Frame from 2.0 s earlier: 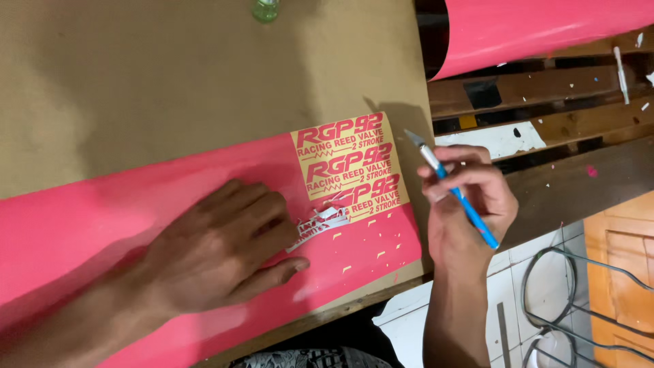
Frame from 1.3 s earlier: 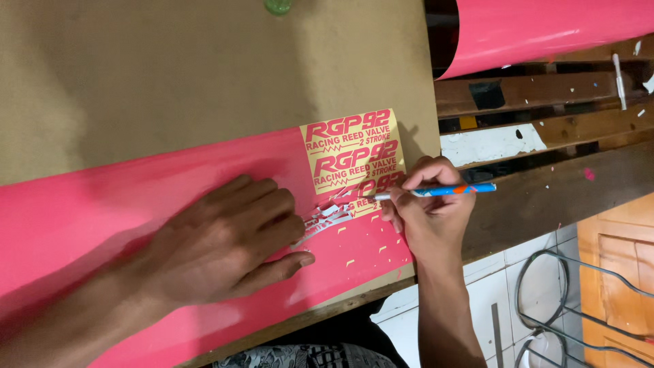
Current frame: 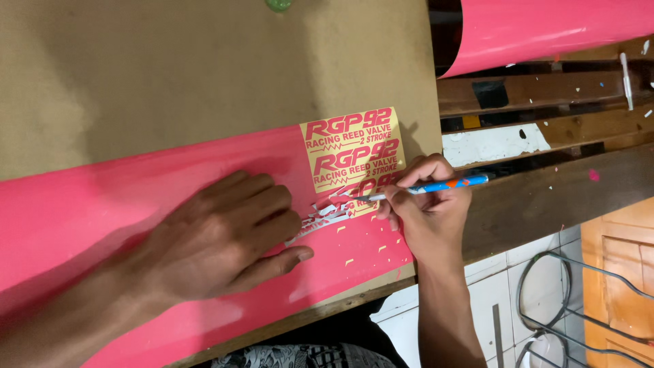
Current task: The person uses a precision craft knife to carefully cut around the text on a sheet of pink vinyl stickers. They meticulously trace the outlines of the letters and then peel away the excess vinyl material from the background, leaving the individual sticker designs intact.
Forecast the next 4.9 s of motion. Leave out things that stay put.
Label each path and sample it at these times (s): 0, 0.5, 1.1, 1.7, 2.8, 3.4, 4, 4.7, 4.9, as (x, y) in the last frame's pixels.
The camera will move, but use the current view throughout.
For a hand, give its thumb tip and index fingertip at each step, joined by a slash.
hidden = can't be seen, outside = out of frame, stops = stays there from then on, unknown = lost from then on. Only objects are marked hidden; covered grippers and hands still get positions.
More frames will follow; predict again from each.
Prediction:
left hand: (308, 250)/(281, 235) (309, 246)/(281, 232) (308, 245)/(278, 233) (307, 244)/(279, 231) (309, 239)/(279, 230) (309, 238)/(276, 229) (305, 235)/(275, 230) (307, 234)/(278, 226) (305, 232)/(274, 222)

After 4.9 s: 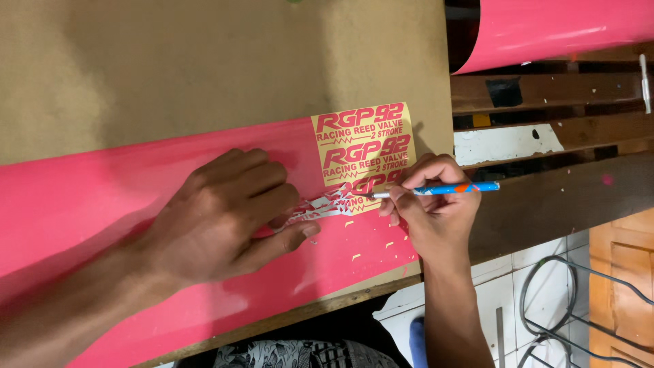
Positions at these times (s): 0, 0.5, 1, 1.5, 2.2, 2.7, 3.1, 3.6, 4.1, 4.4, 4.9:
blue craft knife: (430, 190) (435, 191) (430, 198) (426, 199) (421, 199) stops
left hand: (314, 226)/(283, 216) (309, 218)/(272, 215) (307, 217)/(268, 219) (304, 208)/(265, 217) (308, 217)/(269, 220) (308, 215)/(269, 220) (308, 212)/(266, 221) (305, 209)/(263, 221) (304, 207)/(260, 220) (304, 201)/(251, 219) (292, 189)/(249, 208)
right hand: (394, 184)/(412, 190) (399, 186)/(416, 190) (390, 193)/(411, 199) (387, 194)/(406, 201) (384, 195)/(402, 203) (388, 198)/(401, 200) (391, 202)/(401, 199) (382, 197)/(400, 200) stops

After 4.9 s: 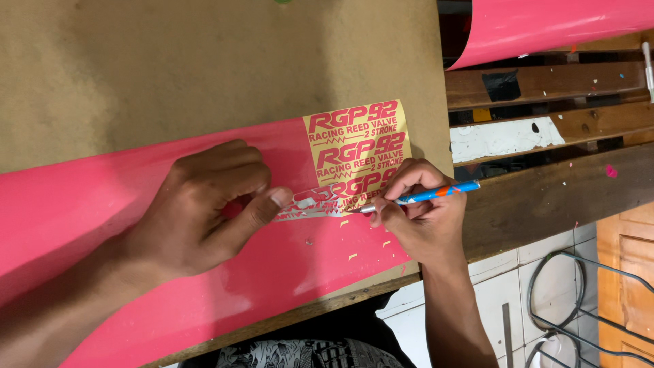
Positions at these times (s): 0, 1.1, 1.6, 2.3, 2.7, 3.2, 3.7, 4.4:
right hand: (375, 197)/(392, 200) (395, 186)/(374, 181) (381, 195)/(399, 189) (376, 205)/(385, 202) (377, 206)/(386, 201) (377, 204)/(388, 200) (376, 204)/(388, 199) (380, 199)/(394, 197)

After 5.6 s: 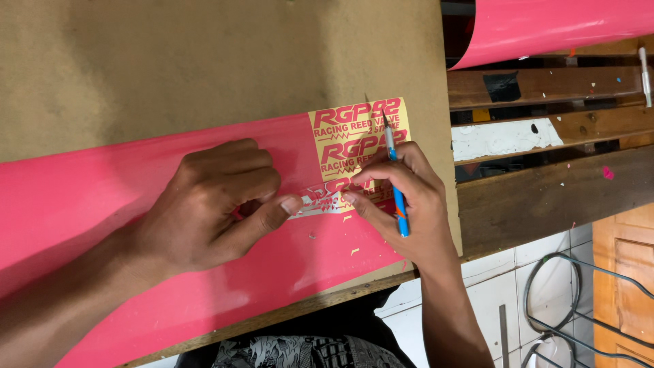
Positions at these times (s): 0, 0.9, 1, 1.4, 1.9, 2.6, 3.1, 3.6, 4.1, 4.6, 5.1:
left hand: (296, 198)/(249, 212) (293, 191)/(248, 210) (295, 189)/(246, 209) (295, 189)/(246, 209) (290, 185)/(247, 208) (290, 185)/(244, 208) (292, 186)/(247, 209) (291, 183)/(246, 209) (298, 196)/(243, 214) (302, 212)/(237, 220) (300, 213)/(231, 219)
right hand: (346, 192)/(357, 179) (343, 195)/(357, 177) (345, 195)/(356, 178) (342, 195)/(356, 178) (340, 197)/(356, 179) (346, 195)/(352, 178) (344, 194)/(351, 177) (345, 195)/(353, 177) (344, 193)/(354, 178) (339, 201)/(353, 179) (337, 202)/(355, 180)

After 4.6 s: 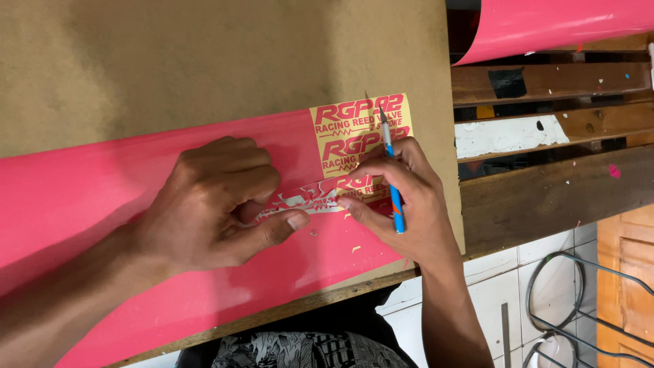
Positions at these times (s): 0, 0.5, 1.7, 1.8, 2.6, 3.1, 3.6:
left hand: (302, 209)/(237, 217) (300, 210)/(230, 215) (298, 198)/(227, 211) (297, 197)/(225, 210) (293, 196)/(221, 207) (282, 191)/(218, 205) (263, 190)/(210, 201)
right hand: (340, 199)/(355, 176) (338, 199)/(357, 177) (341, 190)/(355, 174) (342, 190)/(355, 174) (342, 192)/(353, 174) (345, 189)/(353, 175) (349, 188)/(356, 175)

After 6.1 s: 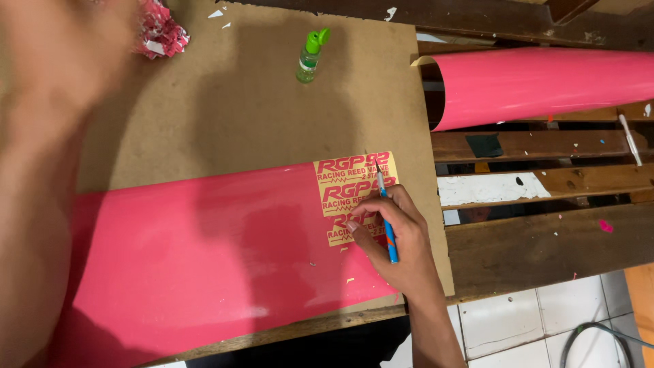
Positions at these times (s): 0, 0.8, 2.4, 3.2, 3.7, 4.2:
blue craft knife: (385, 211) (392, 211) (393, 214) (397, 212) (412, 214) (423, 236)
left hand: (168, 16)/(158, 31) (325, 205)/(322, 215) (188, 52)/(164, 54) (303, 229)/(299, 237) unknown
right hand: (352, 223)/(354, 217) (357, 218)/(359, 215) (372, 213)/(361, 212) (389, 208)/(374, 207) (420, 210)/(391, 195) (390, 214)/(397, 212)

